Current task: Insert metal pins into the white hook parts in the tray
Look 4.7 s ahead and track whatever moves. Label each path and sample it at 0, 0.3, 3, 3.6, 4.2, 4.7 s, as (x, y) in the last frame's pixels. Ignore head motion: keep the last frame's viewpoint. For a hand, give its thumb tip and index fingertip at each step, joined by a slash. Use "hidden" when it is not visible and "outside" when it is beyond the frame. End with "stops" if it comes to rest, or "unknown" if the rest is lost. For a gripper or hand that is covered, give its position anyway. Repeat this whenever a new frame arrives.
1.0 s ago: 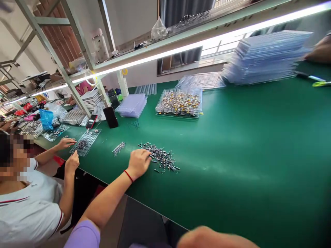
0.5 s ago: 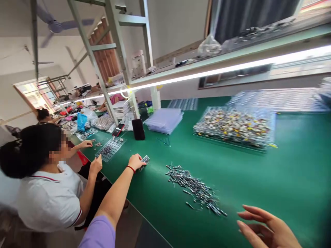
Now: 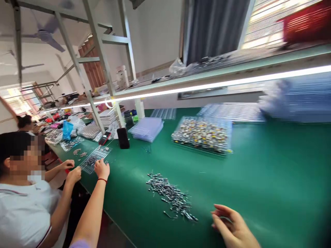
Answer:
bunch of thin metal strips: (118, 167) (110, 163) stops
small metal pin: hidden hidden hidden hidden (231, 197) (244, 212)
left hand: (109, 163)/(106, 160) (128, 156)/(123, 154) (176, 183)/(177, 183) (181, 177)/(179, 176) (233, 197)/(225, 192) (248, 217)/(244, 211)
right hand: (211, 214)/(216, 209) (210, 206)/(211, 200) unknown

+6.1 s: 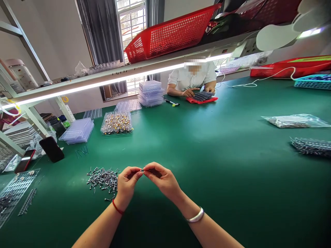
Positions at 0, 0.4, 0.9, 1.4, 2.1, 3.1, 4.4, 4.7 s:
small metal pin: (142, 170) (143, 170) (209, 147) outside outside outside outside outside
left hand: (143, 173)/(141, 171) (143, 173)/(141, 171) (178, 179)/(177, 176) (322, 199)/(317, 181) outside outside outside outside
right hand: (144, 173)/(144, 172) (144, 173)/(145, 170) (213, 149)/(212, 152) outside outside outside outside outside

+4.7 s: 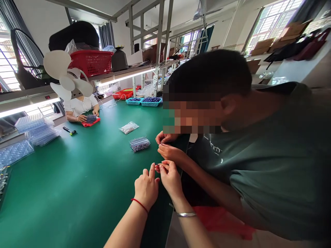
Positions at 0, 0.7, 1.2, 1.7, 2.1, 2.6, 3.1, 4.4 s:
small metal pin: (157, 165) (157, 165) (155, 165) (155, 164) (155, 165) (156, 165) (155, 165) outside
right hand: (160, 163)/(162, 164) (159, 164)/(161, 164) (159, 163)/(161, 164) (159, 163)/(161, 164) (159, 164)/(161, 164) (159, 165)/(161, 165) (159, 166)/(161, 165) outside

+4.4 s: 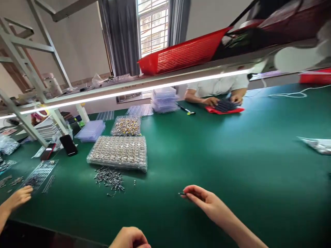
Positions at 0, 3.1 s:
stack of clear trays of white hooks: (118, 153) (130, 144)
clear tray of white hooks: (118, 148) (130, 139)
right hand: (187, 193)/(186, 193) (152, 137)/(153, 136)

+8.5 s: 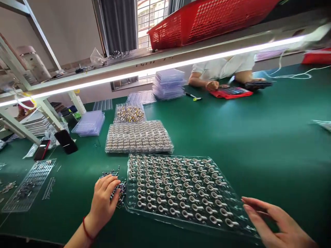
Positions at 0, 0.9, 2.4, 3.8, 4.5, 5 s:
left hand: (117, 189)/(121, 183) (123, 165)/(123, 162) (142, 184)/(144, 188) (138, 180)/(137, 177) (139, 182)/(139, 177) (139, 184)/(136, 174)

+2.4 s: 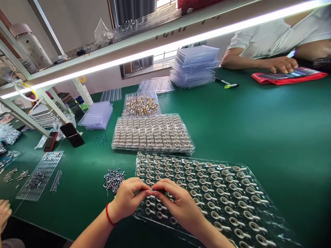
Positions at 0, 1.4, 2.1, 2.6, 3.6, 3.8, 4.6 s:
small metal pin: (152, 189) (159, 189) (159, 187) (159, 187) (158, 191) stops
white hook part: (148, 189) (144, 182) (146, 183) (147, 184) (149, 189) stops
left hand: (151, 191)/(153, 194) (146, 185)/(145, 180) (147, 187)/(147, 182) (148, 190)/(143, 178) (148, 195)/(145, 183) (149, 196)/(146, 184) (149, 196)/(143, 180)
right hand: (154, 190)/(152, 192) (162, 193)/(160, 191) (162, 191)/(160, 189) (163, 191)/(161, 189) (164, 195)/(161, 196) (164, 196)/(162, 196) (161, 194)/(160, 193)

